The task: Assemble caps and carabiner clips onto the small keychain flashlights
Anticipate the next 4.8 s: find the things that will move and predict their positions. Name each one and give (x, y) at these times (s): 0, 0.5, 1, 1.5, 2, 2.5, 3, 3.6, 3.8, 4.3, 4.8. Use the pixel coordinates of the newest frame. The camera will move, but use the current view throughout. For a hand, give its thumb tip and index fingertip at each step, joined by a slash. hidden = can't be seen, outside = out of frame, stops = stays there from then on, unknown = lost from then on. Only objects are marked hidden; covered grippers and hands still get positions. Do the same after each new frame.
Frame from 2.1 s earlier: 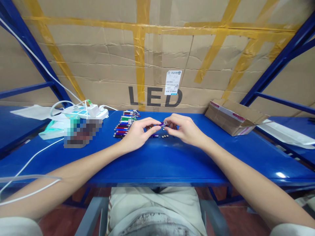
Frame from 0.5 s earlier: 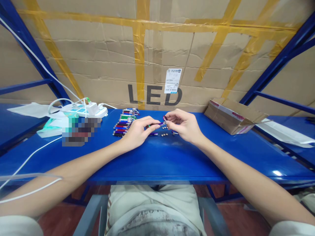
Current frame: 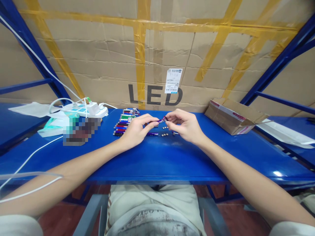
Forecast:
purple keychain flashlight with carabiner: (157, 122) (157, 122) (158, 126) (157, 130) (157, 132) (158, 141) (158, 143) (159, 143) stops
left hand: (159, 123)/(161, 123) (157, 123)/(159, 122) (158, 127)/(159, 126) (157, 132)/(158, 129) (158, 133)/(161, 132) (157, 142)/(160, 140) (157, 144)/(157, 144) (153, 143)/(158, 144) (155, 144)/(159, 144) (158, 147)/(160, 146) (157, 146)/(157, 146)
right hand: (165, 123)/(165, 120) (167, 124)/(166, 123) (169, 125)/(169, 127) (170, 132)/(171, 131) (170, 136)/(174, 134) (171, 143)/(176, 142) (172, 147)/(176, 145) stops

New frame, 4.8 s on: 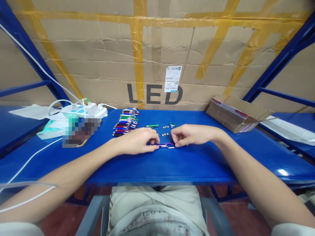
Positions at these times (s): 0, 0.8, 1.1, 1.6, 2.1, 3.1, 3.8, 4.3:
purple flashlight body: (154, 134) (154, 134) (154, 134) (154, 134) (153, 133) (152, 128) stops
left hand: (158, 147)/(158, 146) (158, 147)/(158, 146) (156, 137)/(156, 139) (155, 133)/(153, 133) (153, 135)/(153, 132) (154, 129)/(153, 128) stops
right hand: (175, 147)/(179, 145) (171, 141)/(177, 141) (176, 122)/(179, 124) (176, 133)/(177, 131) (177, 135)/(176, 135) (173, 135)/(172, 133) (164, 136)/(162, 135) (165, 136)/(165, 137)

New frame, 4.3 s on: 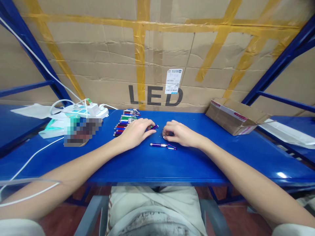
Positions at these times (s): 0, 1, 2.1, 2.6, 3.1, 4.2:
silver button battery: (164, 136) (164, 127) (161, 131) (161, 131) (161, 132) hidden
left hand: (155, 131)/(154, 127) (160, 134)/(160, 131) (160, 135)/(161, 134) (160, 136)/(160, 134) (161, 136)/(162, 135) (158, 131)/(160, 127)
right hand: (165, 137)/(165, 138) (163, 128)/(165, 127) (160, 132)/(164, 129) (160, 133)/(164, 130) (160, 133)/(164, 131) (165, 137)/(164, 136)

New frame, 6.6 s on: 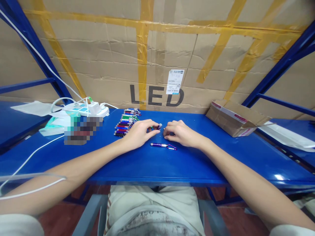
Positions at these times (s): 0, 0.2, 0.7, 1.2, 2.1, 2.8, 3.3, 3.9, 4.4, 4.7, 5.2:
silver button battery: (164, 136) (165, 134) (164, 126) (163, 127) hidden hidden hidden hidden hidden hidden hidden
silver button battery: hidden hidden (169, 135) (169, 135) (169, 135) (168, 136) (167, 135) (168, 136) (168, 137) (169, 127) (164, 128)
right hand: (165, 137)/(166, 138) (166, 134)/(167, 135) (166, 126)/(166, 126) (165, 127)/(164, 127) (169, 130)/(169, 129) (169, 136)/(170, 137) (167, 135)/(169, 137) (168, 137)/(170, 137) (169, 137)/(170, 139) (170, 127)/(170, 128) (166, 129)/(165, 129)

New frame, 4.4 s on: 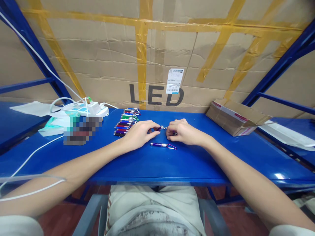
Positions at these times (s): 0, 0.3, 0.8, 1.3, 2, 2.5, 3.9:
purple cap with carabiner clip: (175, 136) (175, 136) hidden hidden (175, 134) (173, 132) (165, 127)
silver button battery: (168, 136) (169, 126) (164, 128) (163, 128) hidden hidden hidden
right hand: (169, 137)/(170, 138) (170, 127)/(170, 127) (166, 128)/(165, 128) (165, 129)/(165, 129) (178, 134)/(174, 135) (173, 131)/(174, 133) (166, 127)/(166, 128)

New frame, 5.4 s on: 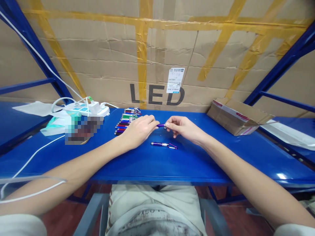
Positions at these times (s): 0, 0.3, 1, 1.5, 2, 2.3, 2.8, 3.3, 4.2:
left hand: (159, 127)/(159, 124) (158, 127)/(160, 124) (160, 126)/(159, 131) (159, 129)/(161, 126) (158, 127)/(158, 127) (158, 127)/(158, 125) (157, 128)/(158, 126) (158, 128)/(157, 127) (158, 128)/(160, 127)
right hand: (162, 125)/(167, 128) (166, 125)/(166, 126) (169, 126)/(164, 128) (165, 128)/(167, 130) (165, 128)/(167, 129) (163, 125)/(167, 126) (164, 126)/(166, 130) (163, 127)/(166, 130) (165, 129)/(168, 132)

